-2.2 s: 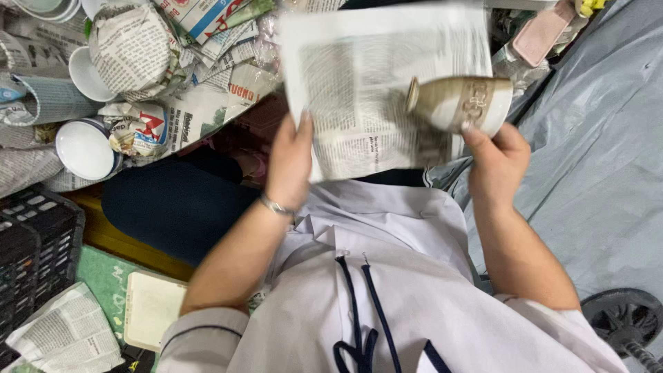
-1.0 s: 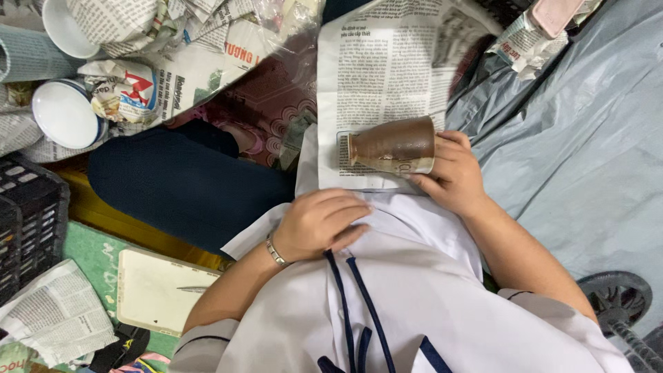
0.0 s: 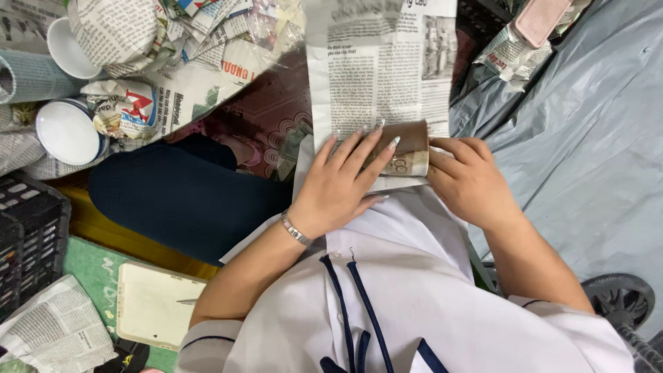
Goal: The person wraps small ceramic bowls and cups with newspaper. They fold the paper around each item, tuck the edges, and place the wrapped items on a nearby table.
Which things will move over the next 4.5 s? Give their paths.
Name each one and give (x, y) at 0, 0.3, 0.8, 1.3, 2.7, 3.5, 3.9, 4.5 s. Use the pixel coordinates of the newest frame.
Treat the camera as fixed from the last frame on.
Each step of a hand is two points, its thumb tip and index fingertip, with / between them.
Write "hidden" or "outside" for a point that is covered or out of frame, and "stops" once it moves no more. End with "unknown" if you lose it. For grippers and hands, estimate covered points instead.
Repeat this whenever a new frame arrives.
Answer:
brown ceramic sake bottle: (394, 150) (401, 157) (402, 172) (389, 178) hidden hidden hidden hidden
newspaper sheet with green and red print: (379, 88) (386, 89) (395, 128) (392, 136) (396, 151) (398, 162) (397, 163) (393, 156)
left hand: (382, 200)/(390, 146) (392, 184)/(392, 138) (389, 189)/(393, 161) (387, 188)/(389, 165) (375, 206)/(387, 170) (408, 148)/(426, 120) (402, 140)/(413, 111) (378, 141)/(391, 112)
right hand: (429, 178)/(426, 166) (422, 180)/(430, 169) (414, 195)/(423, 180) (402, 210)/(404, 168) (402, 224)/(401, 179) (407, 202)/(388, 178) (406, 220)/(401, 171) (405, 214)/(400, 169)

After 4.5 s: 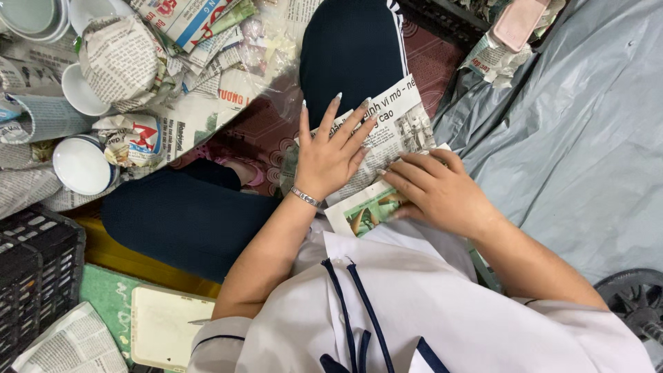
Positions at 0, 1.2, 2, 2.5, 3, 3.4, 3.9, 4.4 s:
newspaper sheet with green and red print: (381, 161) (367, 165) (379, 155) (382, 154) (363, 134) (362, 129) (387, 121) (386, 135)
left hand: (366, 148)/(375, 119) (383, 223)/(362, 192) (371, 197)/(369, 164) (372, 188)/(356, 145) (354, 172)/(354, 137) (360, 149)/(351, 118) (373, 148)/(361, 101) (365, 156)/(357, 111)
right hand: (396, 216)/(386, 173) (385, 175)/(387, 167) (385, 164)/(390, 150) (382, 200)/(378, 153) (362, 155)/(350, 112) (359, 138)/(363, 106) (405, 147)/(389, 91) (387, 164)/(389, 107)

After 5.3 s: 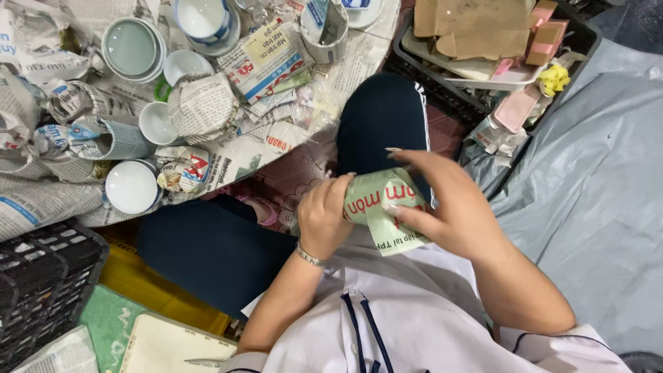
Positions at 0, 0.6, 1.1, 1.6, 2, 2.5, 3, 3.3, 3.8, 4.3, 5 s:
newspaper sheet with green and red print: (381, 205) (370, 215) (371, 219) (371, 222) (368, 197) (361, 193) (362, 216) (372, 228) (374, 193) (367, 198) (317, 258)
left hand: (354, 198)/(348, 175) (375, 224)/(354, 194) (376, 230)/(360, 198) (376, 231)/(365, 197) (352, 206)/(341, 178) (345, 202)/(338, 175) (358, 215)/(344, 192) (361, 228)/(353, 198) (338, 183)/(338, 161) (349, 238)/(306, 191) (232, 253)/(278, 249)
right hand: (400, 211)/(404, 160) (390, 240)/(393, 223) (393, 257)/(400, 231) (373, 274)/(382, 231) (360, 242)/(397, 189) (386, 187)/(390, 177) (383, 223)/(368, 182) (374, 248)/(375, 212) (386, 197)/(396, 169) (413, 180)/(404, 144) (399, 267)/(356, 228)

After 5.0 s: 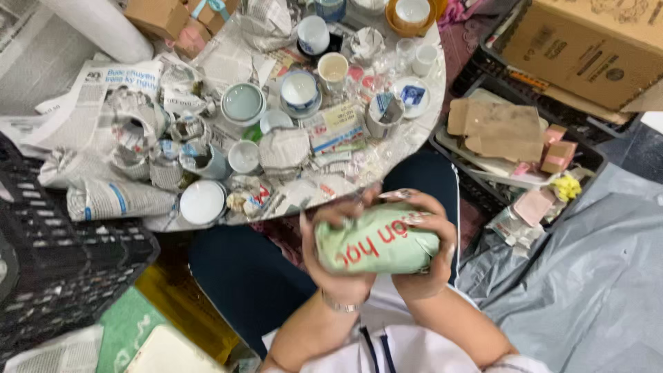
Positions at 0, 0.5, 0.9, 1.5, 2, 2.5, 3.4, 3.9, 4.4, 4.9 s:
newspaper sheet with green and red print: (375, 241) (329, 204) (285, 117) (247, 23) (256, 39) (272, 72) (316, 159) (329, 149) (328, 161) (333, 155)
left hand: (302, 227)/(344, 229) (323, 237)/(322, 204) (236, 126)/(261, 104) (232, 121)/(274, 102) (248, 116)/(288, 110) (265, 115)/(260, 98) (347, 175)/(319, 142) (337, 173)/(314, 134) (315, 200)/(339, 163) (300, 155)/(323, 151)
right hand: (444, 254)/(412, 224) (350, 174)/(328, 178) (324, 103)/(312, 94) (250, 9)/(245, 1) (260, 49)/(246, 31) unknown

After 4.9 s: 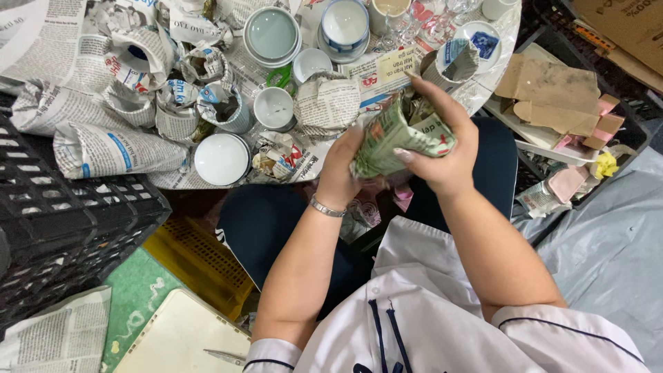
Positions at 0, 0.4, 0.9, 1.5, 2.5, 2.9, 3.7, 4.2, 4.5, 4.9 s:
newspaper sheet with green and red print: (402, 137) (367, 144) (341, 156) outside outside outside (342, 166) (353, 166) (366, 157) (358, 153)
left hand: (353, 131)/(376, 125) (325, 134)/(340, 131) (327, 136)/(338, 132) (267, 111)/(295, 77) (303, 86)/(349, 86) (333, 101)/(324, 70) (293, 148)/(299, 96) (292, 132)/(318, 143) (311, 128)/(328, 141) (288, 130)/(314, 153)
right hand: (398, 154)/(418, 84) (353, 157)/(393, 105) (348, 193)/(311, 181) (316, 16)/outside outside outside (331, 188)/(381, 157) (335, 186)/(388, 156) (352, 186)/(400, 141) (357, 187)/(385, 130)

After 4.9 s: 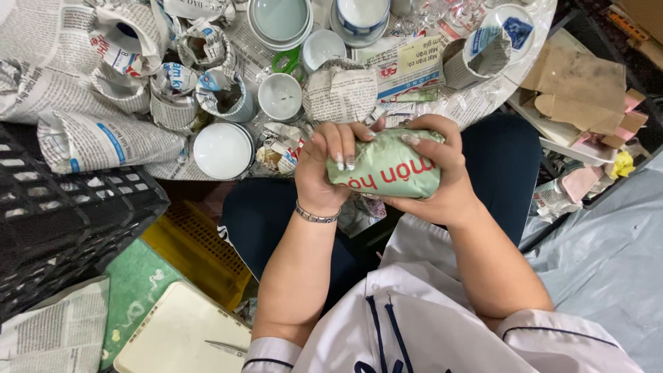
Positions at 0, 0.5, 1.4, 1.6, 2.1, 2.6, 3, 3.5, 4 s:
newspaper sheet with green and red print: (384, 164) (396, 158) (397, 157) (398, 162) (416, 107) (365, 163) (360, 167) (352, 169) (349, 167)
left hand: (312, 135)/(337, 160) (341, 149)/(349, 154) (334, 122)/(376, 93) (344, 126)/(380, 89) (304, 135)/(310, 82) (307, 143)/(333, 110) (305, 128)/(326, 135) (294, 138)/(314, 145) (296, 152)/(322, 154)
right hand: (378, 195)/(419, 143) (383, 190)/(422, 126) (392, 190)/(429, 126) (394, 193)/(429, 130) (397, 135)/(464, 97) (347, 190)/(404, 149) (345, 192)/(397, 150) (345, 197)/(382, 152) (396, 165)/(391, 131)

